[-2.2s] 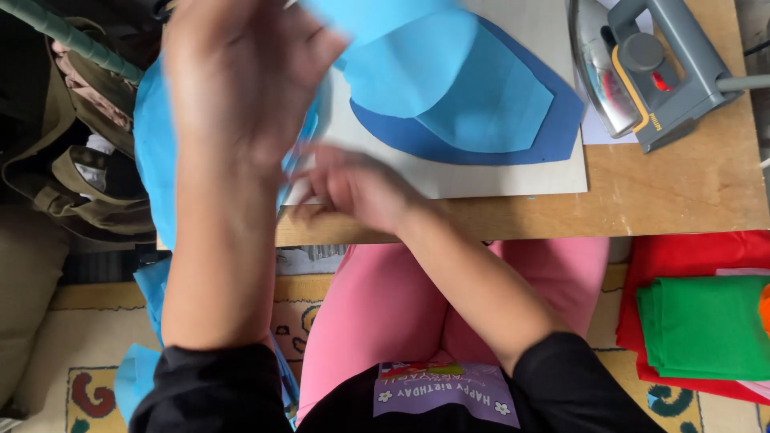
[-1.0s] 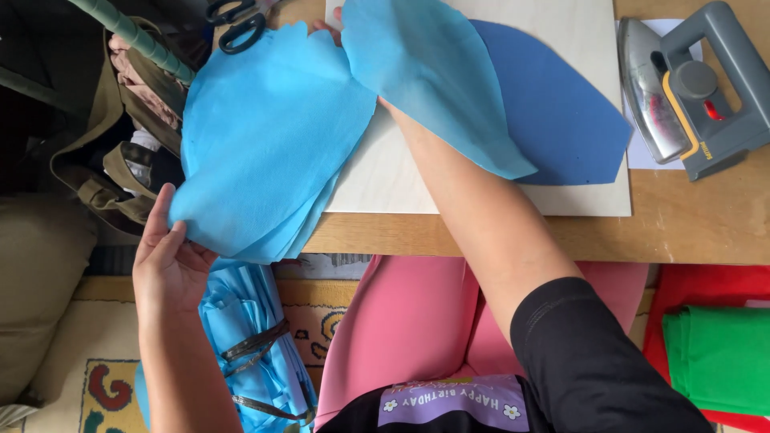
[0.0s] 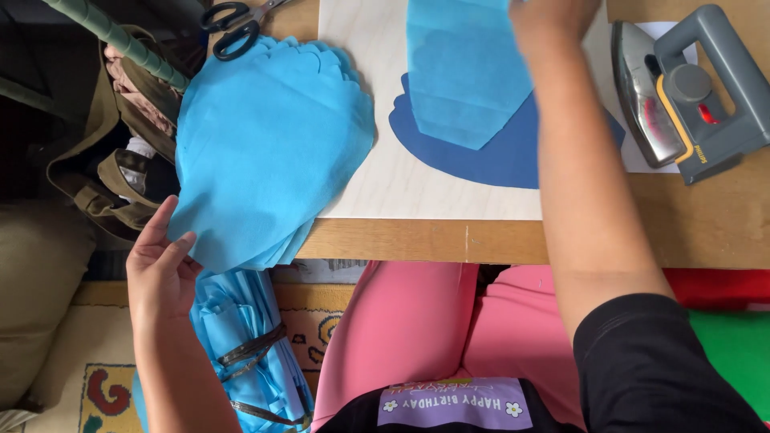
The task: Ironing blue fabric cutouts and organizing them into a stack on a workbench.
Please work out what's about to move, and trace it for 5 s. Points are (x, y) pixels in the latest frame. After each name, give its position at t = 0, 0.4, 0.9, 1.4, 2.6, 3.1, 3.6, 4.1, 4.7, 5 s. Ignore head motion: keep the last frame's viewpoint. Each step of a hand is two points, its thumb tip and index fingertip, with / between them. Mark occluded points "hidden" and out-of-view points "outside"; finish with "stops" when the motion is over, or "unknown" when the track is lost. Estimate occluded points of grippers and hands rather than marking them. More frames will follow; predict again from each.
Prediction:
light blue scalloped fabric cutout: hidden (485, 54) (485, 54) (484, 57) (492, 93) (532, 133) (514, 114) (504, 109) (523, 116) (517, 114)
dark blue petal template: (499, 150) (499, 150) (499, 150) (499, 150) (499, 150) (525, 131) (527, 113) (519, 102) (518, 106) (506, 108)
gray clothes iron: (688, 94) (688, 94) (688, 94) (688, 94) (688, 94) (688, 94) (688, 94) (688, 94) (676, 98) (643, 94)
left hand: (192, 235)/(175, 200) (198, 235)/(177, 200) (204, 258)/(158, 225) (276, 197)/(241, 160) (442, 176)/(444, 167) (413, 141)/(422, 131) (431, 93)/(429, 59) (411, 75)/(410, 33) (445, 98)/(465, 55) (494, 138)/(469, 69)

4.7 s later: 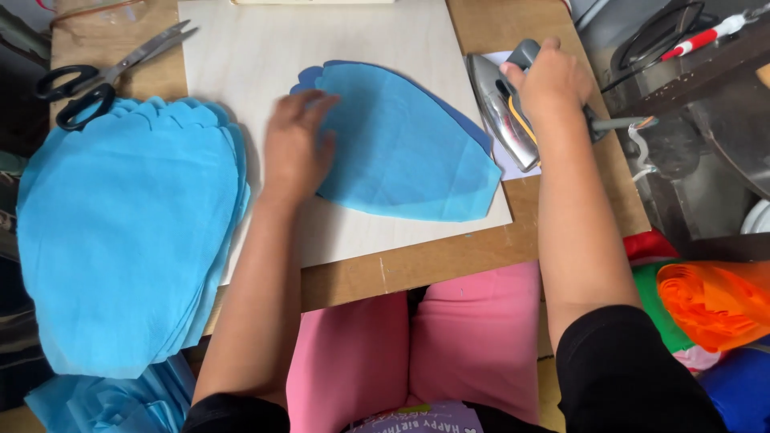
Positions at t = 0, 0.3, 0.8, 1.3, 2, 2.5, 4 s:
light blue scalloped fabric cutout: (399, 144) (395, 142) (390, 142) (391, 143) (392, 144) (399, 147) (378, 150)
dark blue petal template: (392, 136) (383, 138) (383, 138) (383, 138) (383, 138) (383, 138) (370, 145)
gray clothes iron: (523, 108) (496, 109) (526, 102) (525, 102) (522, 101) (534, 88) (501, 119)
left hand: (324, 137)/(332, 96) (380, 168)/(343, 106) (381, 168)/(343, 105) (379, 169)/(344, 105) (380, 169)/(344, 107) (359, 153)/(328, 92) (334, 62)/(324, 62)
right hand: (505, 65)/(546, 57) (469, 76)/(514, 66) (507, 84)/(549, 72) (511, 97)/(541, 82) (526, 110)/(540, 73) (519, 62)/(544, 66) (465, 94)/(511, 89)

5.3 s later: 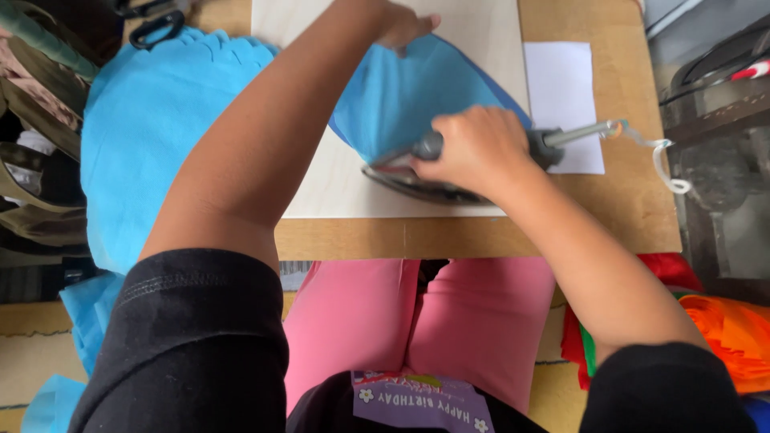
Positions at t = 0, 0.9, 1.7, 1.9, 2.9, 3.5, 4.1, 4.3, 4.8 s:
light blue scalloped fabric cutout: (415, 96) (422, 150) (402, 169) (403, 164) (404, 144) (440, 103) (405, 136) (410, 130) (420, 110)
dark blue petal template: (421, 99) (442, 132) (430, 135) (430, 135) (430, 135) (430, 135) (430, 135) (430, 135) (446, 107)
gray clothes iron: (451, 171) (578, 102) (485, 117) (480, 109) (583, 102) (607, 99) stops
left hand: (442, 19)/(401, 60) (445, 146)/(452, 94) (450, 166)/(404, 90) (449, 166)/(404, 91) (422, 199)/(414, 191) (354, 113)/(344, 87) (348, 139)/(334, 68) (339, 119)/(349, 44) (366, 136)/(322, 81)
right hand: (411, 165)/(451, 151) (567, 85)/(620, 83) (464, 78)/(508, 90) (460, 69)/(511, 83) (582, 52)/(623, 66) (529, 39)/(489, 38) (490, 88)/(497, 40) (501, 113)/(503, 73) (480, 63)/(494, 25)

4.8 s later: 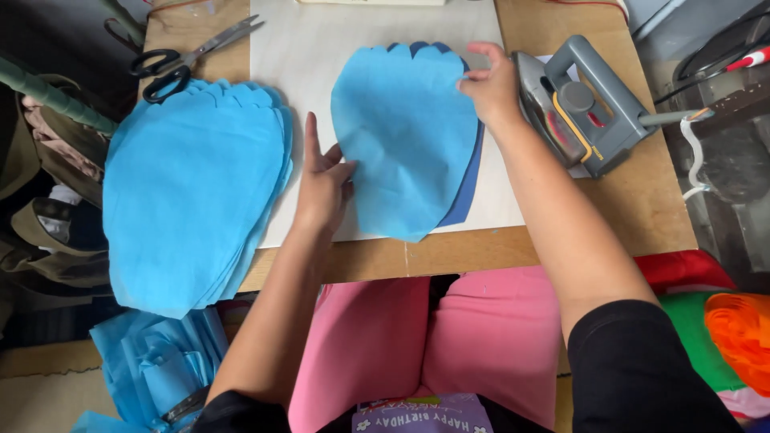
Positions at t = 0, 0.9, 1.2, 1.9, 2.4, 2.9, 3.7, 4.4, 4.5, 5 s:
light blue scalloped fabric cutout: (404, 135) (402, 134) (406, 128) (396, 144) (383, 149) (383, 144) (390, 140) (402, 136) stops
dark blue petal template: (419, 132) (408, 134) (411, 130) (403, 143) stops
gray clothes iron: (577, 106) (577, 106) (577, 106) (456, 126) (417, 132) (424, 144) (445, 123) (519, 85) (516, 105) (498, 102)
left hand: (352, 164)/(309, 118) (352, 128)/(310, 66) (413, 169)/(394, 112) (387, 157)/(355, 113) (380, 167)/(358, 123) (383, 162)/(360, 121) (406, 132)/(367, 94) stops
right hand: (460, 84)/(468, 49) (479, 97)/(490, 81) (511, 76)/(515, 58) (438, 100)/(476, 83) (398, 102)/(433, 86) (405, 114)/(445, 105) (428, 88)/(466, 79) (497, 48)/(542, 40) (492, 70)/(537, 59) (481, 73)/(518, 58)

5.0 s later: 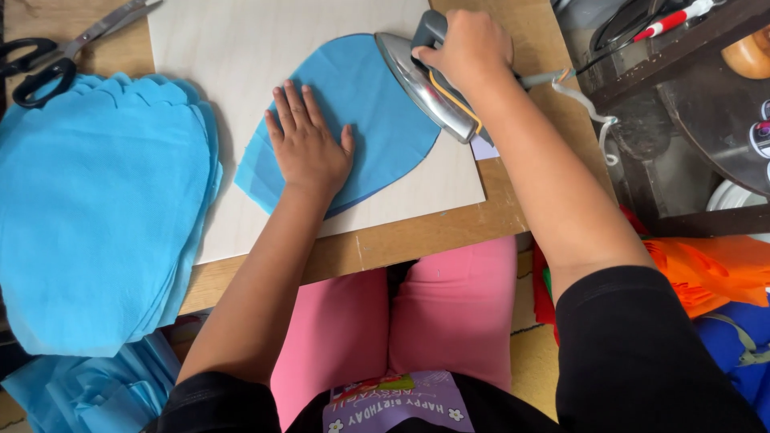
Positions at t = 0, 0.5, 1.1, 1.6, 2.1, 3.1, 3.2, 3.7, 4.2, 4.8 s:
gray clothes iron: (436, 82) (429, 76) (476, 88) (490, 80) (503, 102) (396, 111) (390, 103) (390, 101) (428, 94) (508, 85)
left hand: (348, 125)/(302, 85) (349, 125)/(303, 86) (349, 125)/(302, 86) (349, 125)/(300, 86) (377, 141)/(352, 95) (330, 119)/(315, 82) (332, 117)/(315, 80) (338, 117)/(316, 79) (334, 120)/(313, 80) (338, 105)/(306, 120)
right hand: (415, 52)/(450, 34) (412, 50)/(449, 22) (454, 61)/(491, 43) (470, 45)/(507, 43) (491, 85)/(539, 73) (379, 58)/(416, 69) (373, 47)/(411, 59) (371, 46)/(411, 56) (418, 40)/(453, 55) (502, 33)/(533, 52)

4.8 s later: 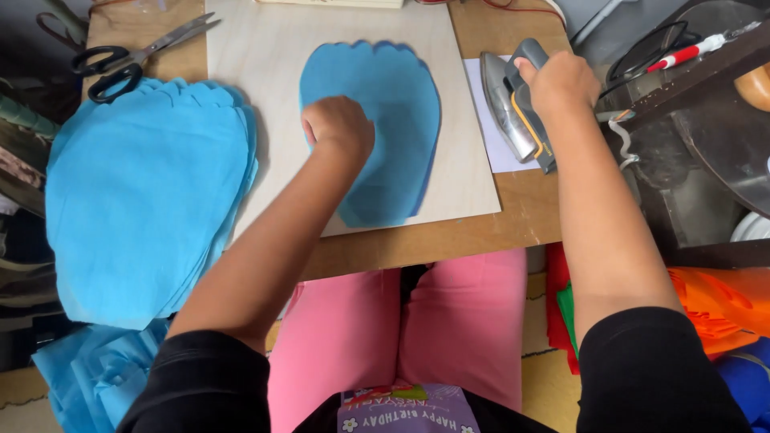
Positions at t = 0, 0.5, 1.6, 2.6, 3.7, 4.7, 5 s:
light blue scalloped fabric cutout: (373, 130) (354, 108) (400, 136) (359, 136) (356, 155) stops
dark blue petal template: (377, 127) (356, 105) (350, 122) (392, 131) (366, 142) stops
gray clothes iron: (523, 106) (514, 109) (512, 110) (511, 109) (442, 127) (480, 120) (445, 142)
left hand: (366, 117)/(336, 129) (396, 111)/(357, 74) (400, 164)/(375, 102) (360, 130)/(349, 84) (394, 143)/(360, 102) (390, 140)/(352, 99) (373, 128)/(346, 97)
right hand: (519, 60)/(547, 78) (516, 65)/(527, 78) (514, 65)/(539, 72) (513, 62)/(537, 77) (426, 85)/(457, 94) (464, 77)/(493, 84) (426, 102)/(458, 106)

